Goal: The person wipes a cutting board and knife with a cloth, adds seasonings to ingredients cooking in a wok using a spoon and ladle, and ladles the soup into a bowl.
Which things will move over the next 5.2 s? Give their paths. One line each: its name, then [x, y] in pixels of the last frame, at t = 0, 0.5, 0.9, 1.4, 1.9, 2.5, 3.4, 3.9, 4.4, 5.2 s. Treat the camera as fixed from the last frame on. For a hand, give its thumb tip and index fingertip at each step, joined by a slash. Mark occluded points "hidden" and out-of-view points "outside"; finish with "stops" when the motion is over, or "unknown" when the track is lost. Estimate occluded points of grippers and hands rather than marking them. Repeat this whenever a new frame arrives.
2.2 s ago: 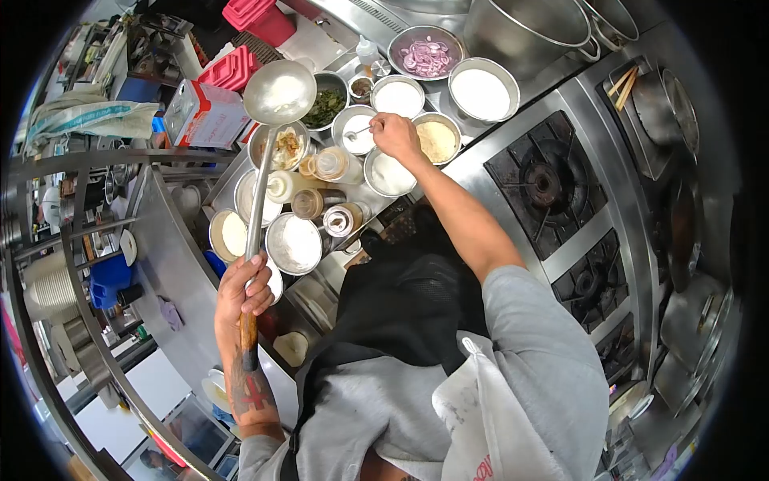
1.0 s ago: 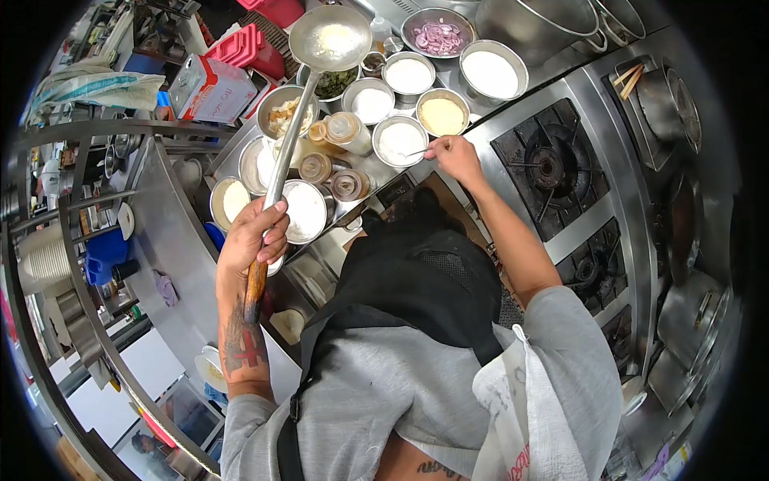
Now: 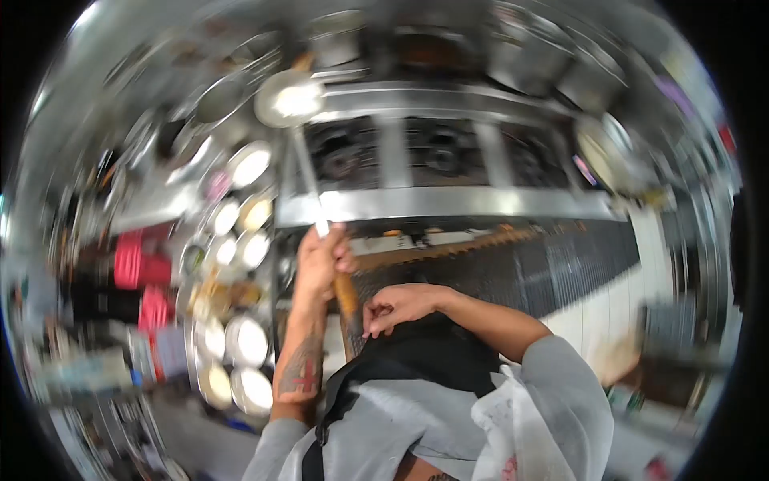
large steel ladle with wooden handle: [306, 171] [609, 117] [613, 166] [643, 176] [635, 180] [644, 172] [635, 163] [635, 154] [648, 174] [644, 166]
small beige rag: hidden [617, 204] [617, 204] [617, 204] [617, 204] [615, 203] [557, 127] [559, 197] [584, 194] [581, 179]
left hand: [339, 224]/[337, 233] [608, 134]/[605, 136] [613, 183]/[610, 183] [627, 203]/[624, 210] [626, 224]/[621, 233] [618, 210]/[617, 201] [560, 132]/[558, 125] [559, 212]/[557, 200] [589, 209]/[586, 193] [583, 177]/[571, 175]
right hand: [367, 323]/[364, 327] [572, 306]/[565, 311] [632, 291]/[628, 290] [650, 204]/[651, 194] [653, 201]/[644, 199] [660, 207]/[657, 195] [651, 202]/[650, 192] [652, 189]/[648, 179] [662, 208]/[659, 197] [660, 200]/[656, 191]

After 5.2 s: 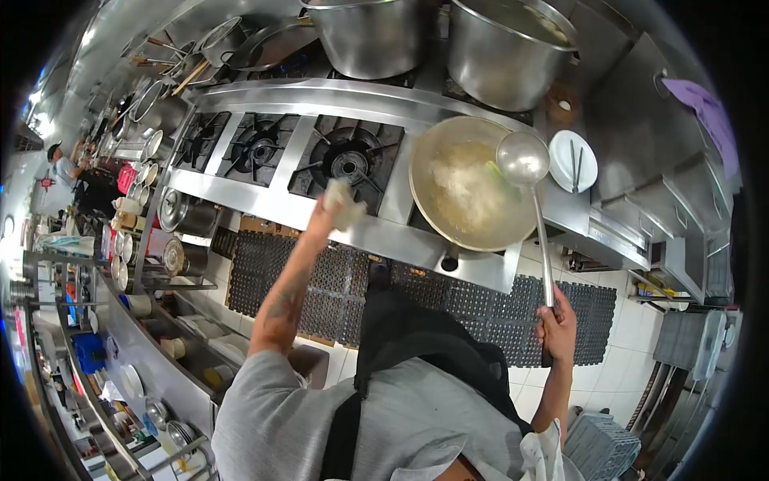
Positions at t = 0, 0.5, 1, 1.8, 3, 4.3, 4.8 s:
large steel ladle with wooden handle: [540, 222] [512, 200] [528, 205] [531, 236] [516, 262] [519, 235] [513, 258]
small beige rag: [345, 204] [354, 112] [359, 103] [340, 198] stops
left hand: [340, 201]/[336, 195] [350, 109]/[346, 108] [350, 97]/[342, 92] [347, 213]/[331, 180] [389, 306]/[375, 276] [345, 358]/[333, 347] [331, 340]/[321, 324]
right hand: [544, 308]/[552, 285] [493, 291]/[514, 274] [489, 311]/[515, 293] [528, 313]/[542, 289] [535, 295]/[526, 282] [533, 308]/[538, 279] [515, 331]/[525, 304]

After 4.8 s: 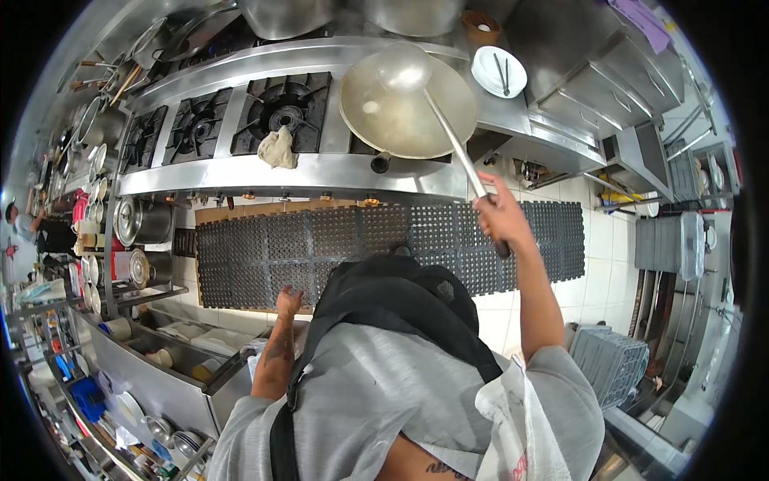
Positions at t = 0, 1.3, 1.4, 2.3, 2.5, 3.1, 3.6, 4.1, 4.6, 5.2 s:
large steel ladle with wooden handle: [451, 135] [474, 158] [473, 156] [493, 145] [483, 143] [374, 130] [214, 330] [209, 318] hidden hidden
right hand: [475, 204]/[478, 179] [501, 215]/[504, 192] [499, 219]/[502, 196] [522, 232]/[527, 201] [518, 232]/[522, 203] [545, 239]/[533, 200] [419, 345]/[377, 212] [257, 326]/[246, 232] [251, 321]/[239, 242] [259, 324]/[249, 259]

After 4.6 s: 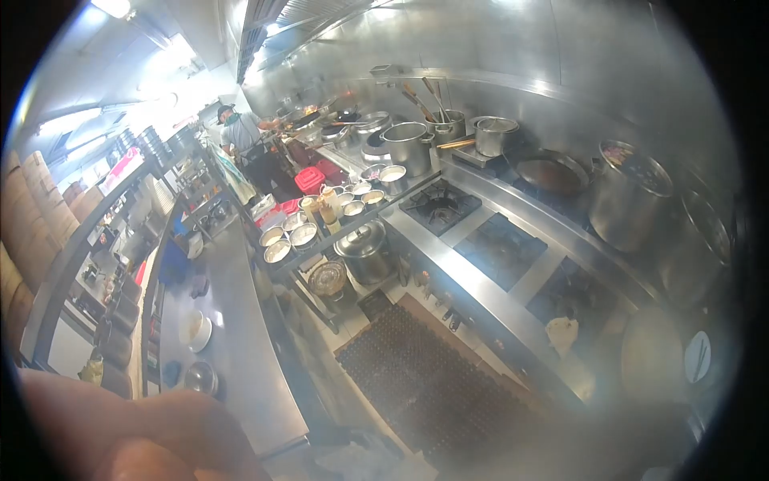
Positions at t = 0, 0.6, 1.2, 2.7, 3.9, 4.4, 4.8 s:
large steel ladle with wooden handle: hidden hidden [661, 363] [504, 267] [335, 224] [336, 223] [334, 207]
small long-handled metal spoon: hidden hidden hidden hidden [354, 205] [355, 206] [369, 179]
left hand: [135, 472]/[90, 444] [107, 457]/[61, 426] unknown

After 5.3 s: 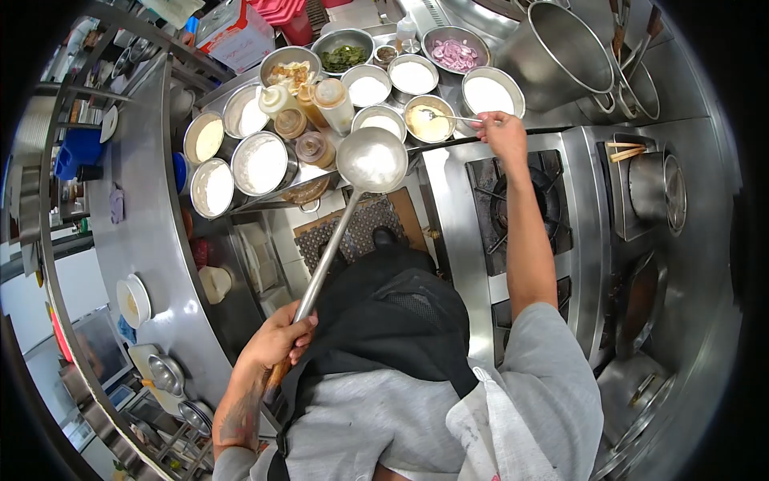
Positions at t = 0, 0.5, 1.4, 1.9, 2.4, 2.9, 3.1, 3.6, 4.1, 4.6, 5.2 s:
large steel ladle with wooden handle: [336, 236] [336, 254] [393, 286] [482, 466] [515, 463] [504, 474] [513, 477] [505, 480] [503, 480] [508, 468] [507, 466]
small long-handled metal spoon: [451, 117] [372, 86] [554, 306] outside outside outside outside [516, 478] outside outside outside
left hand: [317, 320]/[312, 323] [316, 342]/[309, 345] [331, 351]/[325, 352] outside/[429, 480] [497, 478]/[499, 470] outside outside outside outside [487, 477]/[500, 478] outside
right hand: [483, 116]/[479, 119] [386, 76]/[386, 77] [568, 335]/[568, 325] outside outside outside outside outside/[514, 480] outside outside outside

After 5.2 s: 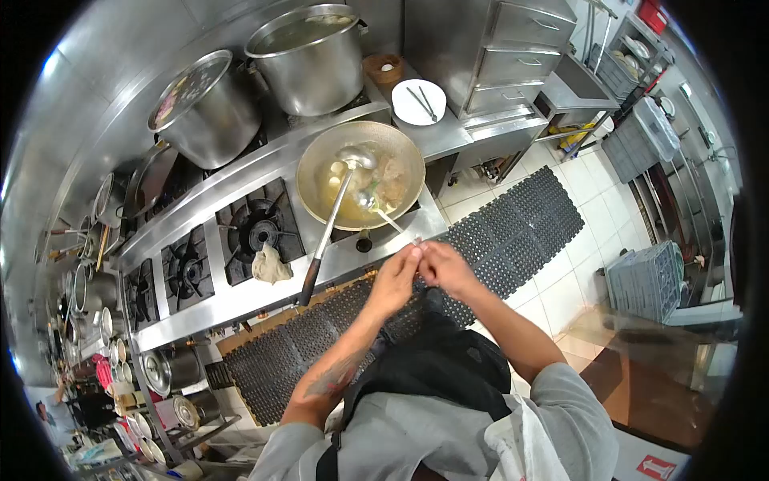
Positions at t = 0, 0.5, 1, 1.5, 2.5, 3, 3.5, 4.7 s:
small long-handled metal spoon: [387, 219] [513, 176] [539, 146] [538, 109] [594, 162] [621, 198] [617, 159] [625, 21]
purple towel: hidden outside outside outside [561, 232] [561, 206] [569, 175] [575, 29]
left hand: [412, 251]/[421, 247] [511, 195]/[511, 204] [537, 153]/[535, 159] [547, 124]/[549, 129] [624, 193]/[625, 193] [627, 215]/[629, 214] [623, 171]/[624, 173] [626, 46]/[613, 49]
right hand: [424, 245]/[415, 257] [581, 214]/[576, 217] [603, 61]/[601, 62] outside [599, 167]/[592, 168] [605, 182]/[598, 175] [605, 126]/[592, 122] [615, 16]/[609, 6]

